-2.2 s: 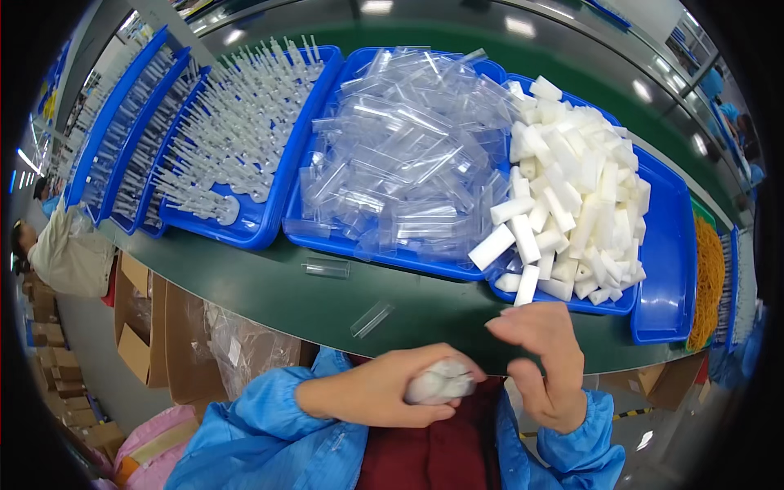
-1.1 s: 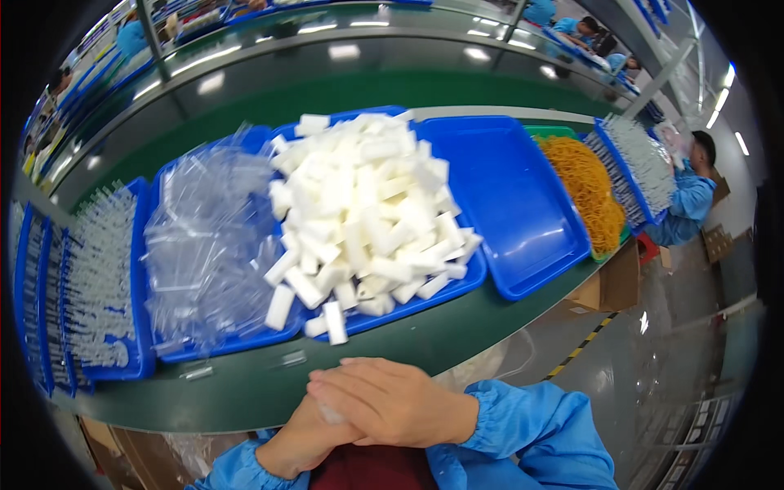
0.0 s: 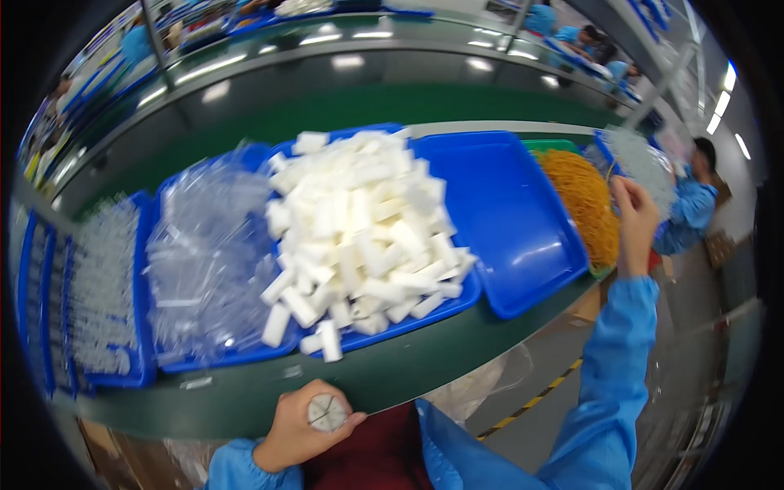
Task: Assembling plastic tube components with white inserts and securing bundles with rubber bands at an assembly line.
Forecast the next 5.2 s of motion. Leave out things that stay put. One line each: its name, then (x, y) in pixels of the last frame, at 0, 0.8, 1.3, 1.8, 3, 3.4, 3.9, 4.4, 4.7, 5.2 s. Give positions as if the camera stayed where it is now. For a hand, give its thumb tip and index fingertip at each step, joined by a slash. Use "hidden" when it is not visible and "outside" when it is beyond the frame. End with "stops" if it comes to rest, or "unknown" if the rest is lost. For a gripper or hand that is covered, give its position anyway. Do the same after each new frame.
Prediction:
bundle of foam-filled clear tubes: (327, 413) (255, 420) (315, 440) (208, 413) (251, 428) (320, 435) (324, 437) (322, 429) (315, 428) (330, 430)
yellow rubber band: (611, 178) (297, 424) (288, 425) (229, 429) (275, 436) (296, 434) (307, 432) (302, 424) (299, 424) (308, 428)
left hand: (361, 420)/(343, 406) (342, 428)/(330, 416) (373, 445)/(363, 428) (302, 423)/(281, 402) (325, 440)/(314, 386) (369, 422)/(324, 359) (360, 462)/(351, 401) (361, 462)/(338, 388) (355, 457)/(334, 391) (360, 462)/(336, 392)
right hand: (616, 182)/(614, 182) (385, 405)/(392, 402) (355, 446)/(321, 418) (513, 422)/(434, 429) (376, 460)/(343, 369) (345, 446)/(333, 411) (374, 443)/(363, 386) (374, 458)/(360, 388) (380, 459)/(371, 374) (379, 455)/(363, 389)

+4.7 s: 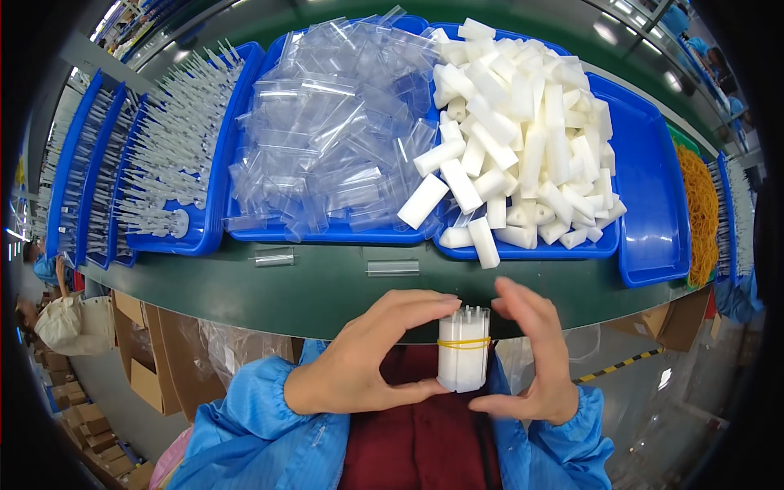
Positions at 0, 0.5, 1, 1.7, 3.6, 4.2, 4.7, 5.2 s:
bundle of foam-filled clear tubes: (463, 350) (473, 356) (456, 361) (475, 360) (620, 95) stops
yellow rubber band: (464, 343) (472, 350) (455, 354) (474, 372) hidden (623, 93) stops
white pronged plastic holder: (172, 223) (172, 223) (172, 223) (172, 223) (172, 223) (163, 225) (453, 305) (461, 332)
white foam insert: (483, 243) (483, 243) (483, 243) (483, 243) (483, 243) (484, 242) (494, 274) (522, 281)
left hand: (438, 389)/(456, 304) (445, 397)/(463, 305) (438, 397)/(459, 317) (446, 385)/(483, 328) (244, 237)/(229, 222) (167, 237)/(160, 225) (428, 335)/(451, 324) (442, 372)/(461, 359)
right hand: (465, 398)/(502, 294) (465, 392)/(490, 310) (459, 397)/(478, 322) (468, 393)/(486, 302) (516, 287)/(513, 271) (489, 263)/(505, 222) (502, 281)/(517, 245) (523, 282)/(524, 242)

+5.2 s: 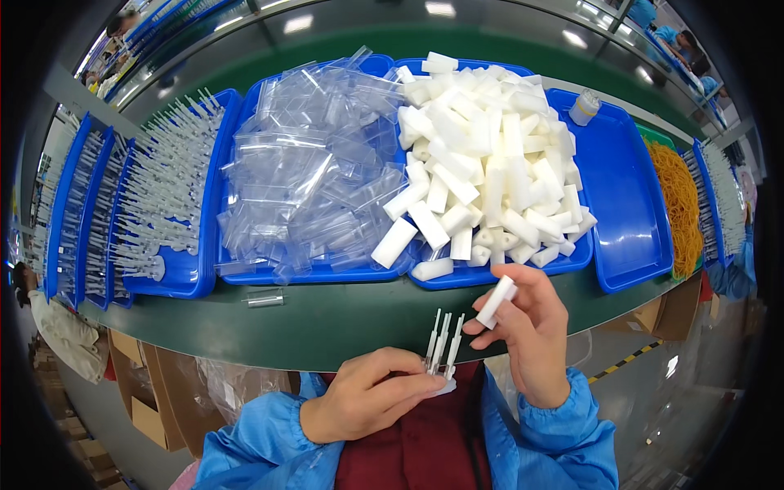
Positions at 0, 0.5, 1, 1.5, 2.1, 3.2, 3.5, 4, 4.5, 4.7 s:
white pronged plastic holder: (442, 354) (436, 352) (411, 345) (411, 333) (429, 352) (396, 338) (402, 335) (424, 344) stops
white foam insert: (495, 303) (467, 341) (424, 354) (423, 335) (445, 359) (408, 337) (414, 334) hidden hidden hidden
white foam insert: (432, 269) (432, 269) (432, 269) (446, 329) (481, 303) (395, 338) (397, 334) hidden hidden hidden
white foam insert: (393, 243) (393, 243) (393, 243) (393, 243) (393, 243) (391, 242) (440, 281) (449, 328) (425, 355) (416, 351)
left hand: (429, 393)/(444, 379) (425, 386)/(441, 373) (402, 381)/(414, 370) (402, 375)/(420, 361) (414, 402)/(441, 384) (382, 378)/(394, 364) (385, 383)/(407, 364) (403, 397)/(430, 378) (401, 386)/(414, 373) (402, 374)/(396, 361)
right hand: (497, 302)/(496, 265) (486, 328)/(474, 309) (462, 308)/(457, 278) (432, 346)/(446, 307) (483, 300)/(490, 275) (429, 264)/(389, 245) (431, 298)/(438, 262) (466, 317)/(461, 292) (440, 368)/(432, 335) (442, 357)/(436, 320)

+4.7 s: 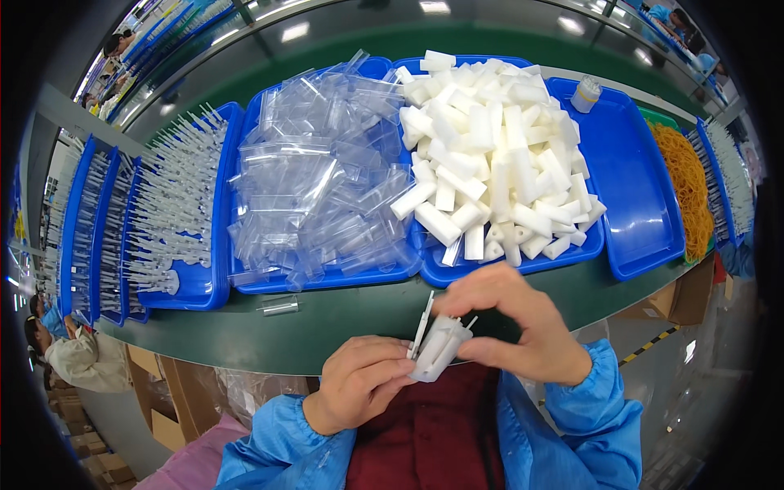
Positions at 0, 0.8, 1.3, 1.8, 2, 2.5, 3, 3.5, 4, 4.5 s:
white foam insert: (431, 350) (435, 342) (452, 350) hidden hidden hidden hidden hidden hidden hidden
white foam insert: (437, 223) (430, 221) (487, 320) (459, 349) (452, 362) (432, 342) (454, 355) hidden hidden hidden
white foam insert: (468, 216) (468, 216) (468, 216) (468, 216) (468, 216) (446, 222) (479, 294) (458, 345) (446, 363) (416, 358)
left hand: (419, 374)/(412, 362) (407, 379)/(430, 368) (416, 394)/(443, 374) (422, 394)/(448, 375) (416, 390)/(433, 375) (405, 384)/(426, 364) (418, 400)/(447, 382) (417, 394)/(452, 383) (417, 383)/(422, 366) (414, 378)/(410, 317)
right hand: (457, 355)/(450, 319) (460, 245)/(447, 217) (500, 320)/(483, 302) (477, 340)/(454, 308) (468, 363)/(454, 337) (477, 251)/(459, 220) (480, 292)/(481, 258) (476, 332)/(462, 310) (466, 349)/(450, 321) (449, 353)/(444, 343)

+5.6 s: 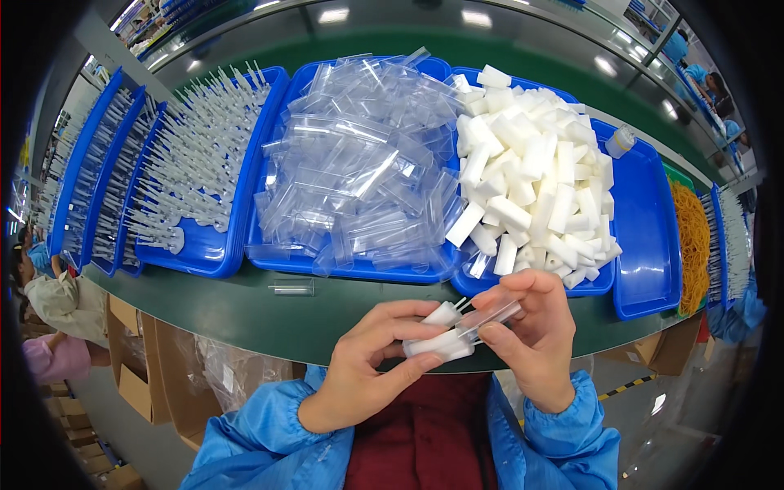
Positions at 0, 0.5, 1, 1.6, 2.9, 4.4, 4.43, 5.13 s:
clear plastic tube: (489, 318) (495, 334) (489, 339) (475, 339) (439, 350) hidden hidden hidden
clear plastic tube: hidden hidden hidden hidden (505, 271) (475, 333) stops
left hand: (434, 359)/(441, 330) (439, 361)/(447, 333) (441, 363)/(449, 338) (440, 362)/(452, 326) (411, 365)/(413, 326) (428, 358)/(428, 335) (428, 358)/(428, 335) (435, 370)/(440, 332)
right hand: (478, 331)/(505, 279) (470, 329)/(517, 311) (459, 341)/(502, 320) (480, 339)/(507, 301) (504, 284)/(518, 251) (469, 343)/(496, 315) (469, 343)/(496, 314) (476, 340)/(498, 312)

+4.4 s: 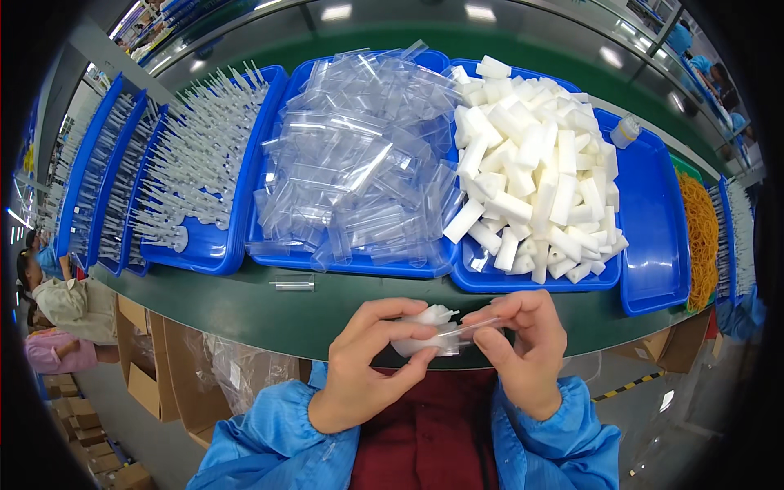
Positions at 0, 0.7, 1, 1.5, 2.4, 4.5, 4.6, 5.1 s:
white pronged plastic holder: (425, 333) (443, 334) (457, 343) (419, 339) (431, 325) (406, 326) (407, 326) (428, 332)
clear plastic tube: (473, 328) (474, 331) (470, 357) (425, 350) hidden hidden hidden hidden
clear plastic tube: hidden hidden hidden hidden (491, 310) (420, 336) (421, 336) (441, 343)
clear plastic tube: hidden hidden hidden hidden hidden (470, 266) (472, 276) (476, 322)
left hand: (428, 354)/(427, 331) (435, 366)/(438, 328) (431, 380)/(425, 352) (410, 372)/(417, 329) (422, 349)/(433, 321) (395, 361)/(388, 318) (399, 361)/(392, 319) (425, 363)/(420, 324)
right hand: (469, 339)/(496, 310) (476, 336)/(498, 307) (475, 355)/(507, 321) (449, 362)/(447, 318) (525, 298)/(514, 268) (468, 284)/(469, 242) (477, 290)/(488, 237) (471, 330)/(489, 296)

